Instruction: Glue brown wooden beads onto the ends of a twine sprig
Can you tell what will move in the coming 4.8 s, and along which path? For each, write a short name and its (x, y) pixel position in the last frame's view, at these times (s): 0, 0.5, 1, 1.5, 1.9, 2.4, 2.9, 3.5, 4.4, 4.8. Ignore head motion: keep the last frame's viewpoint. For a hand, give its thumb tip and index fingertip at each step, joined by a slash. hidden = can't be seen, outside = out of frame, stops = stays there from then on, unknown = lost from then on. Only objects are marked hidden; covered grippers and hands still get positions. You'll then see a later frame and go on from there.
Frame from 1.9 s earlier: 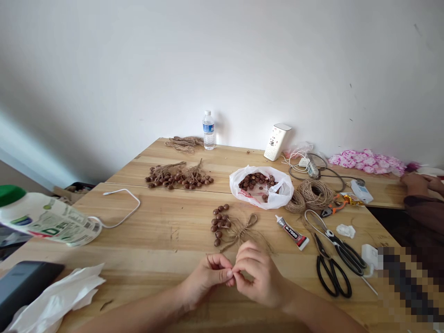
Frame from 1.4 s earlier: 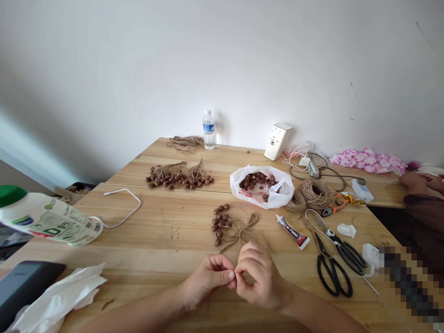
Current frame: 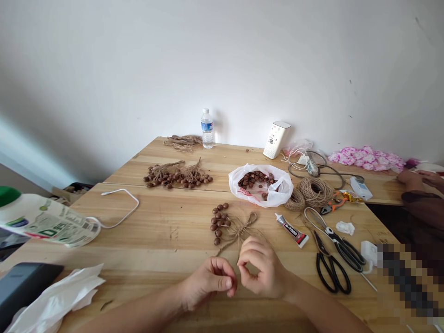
left hand: (233, 282)/(232, 281) (233, 281)/(230, 280) (232, 287)/(233, 285) (232, 284)/(232, 284) (231, 281)/(232, 281) (233, 281)/(232, 282) (230, 275)/(231, 277) (235, 274)/(231, 278) stops
right hand: (242, 267)/(240, 273) (236, 279)/(238, 286) (238, 275)/(238, 283) (235, 279)/(235, 289) (239, 275)/(238, 283) (239, 276)/(239, 284) (238, 275)/(236, 280) (239, 273)/(239, 283) (237, 272)/(234, 278) (239, 273)/(239, 283)

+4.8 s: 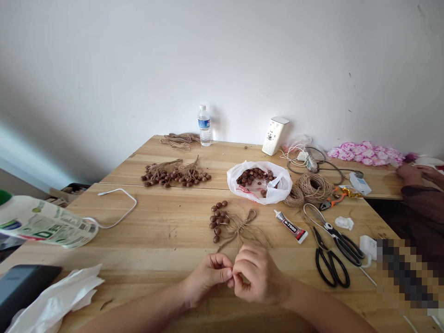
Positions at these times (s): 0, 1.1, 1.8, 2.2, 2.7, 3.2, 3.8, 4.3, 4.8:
right hand: (238, 270)/(238, 281) (235, 271)/(235, 277) (238, 270)/(240, 282) (238, 272)/(240, 282) (236, 272)/(236, 279) (234, 270)/(235, 278) (237, 270)/(233, 276) (240, 260)/(240, 267) (240, 271)/(233, 279)

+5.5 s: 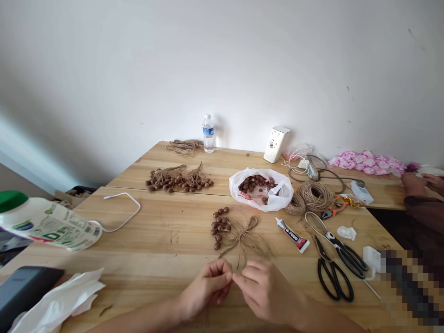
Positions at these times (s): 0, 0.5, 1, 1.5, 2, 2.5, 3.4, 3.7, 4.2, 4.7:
left hand: (233, 272)/(226, 283) (224, 261)/(219, 274) (234, 275)/(235, 282) (204, 225)/(198, 243) (177, 217)/(177, 213) (213, 244)/(213, 253) (240, 292)/(243, 284) (241, 291)/(239, 287) (241, 289)/(238, 287) (240, 283)/(236, 282)
right hand: (242, 286)/(236, 286) (247, 264)/(241, 265) (242, 270)/(233, 270) (242, 276)/(246, 278) (266, 208)/(266, 218) (247, 186)/(249, 182) (249, 249)/(243, 250) (255, 188)/(256, 185) (259, 186)/(260, 182) (265, 190)/(266, 186)

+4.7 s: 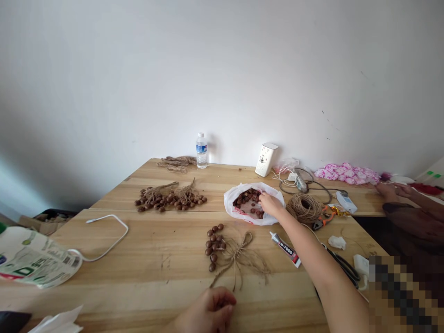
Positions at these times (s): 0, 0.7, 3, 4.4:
B-7000 glue tube: (287, 251) (287, 251) (287, 251) (236, 260)
brown wooden bead: hidden hidden (228, 291) (224, 278)
left hand: (237, 306)/(232, 306) (232, 302)/(242, 292) (229, 294)/(232, 284) (221, 277)/(226, 273)
right hand: (258, 204)/(258, 199) (241, 281)/(236, 283) unknown

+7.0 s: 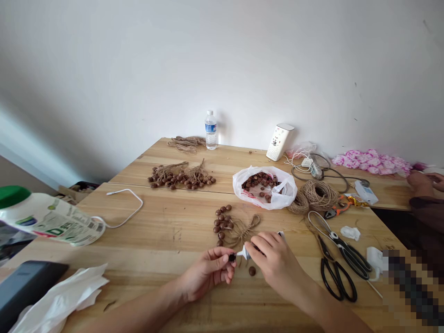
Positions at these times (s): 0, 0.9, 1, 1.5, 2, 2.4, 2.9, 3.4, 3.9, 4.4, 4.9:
B-7000 glue tube: (259, 245) (258, 248) (258, 247) (258, 249) (257, 252) (261, 252) (259, 255) (259, 254) (259, 253) (259, 254) (258, 258)
right hand: (255, 250)/(245, 247) (254, 253)/(246, 251) (255, 252)/(246, 250) (254, 254)/(246, 253) (255, 260)/(245, 258) (256, 261)/(246, 252) (253, 259)/(245, 257) (255, 258)/(244, 253) (255, 259)/(242, 251) (253, 258)/(242, 251) (252, 262)/(243, 260)

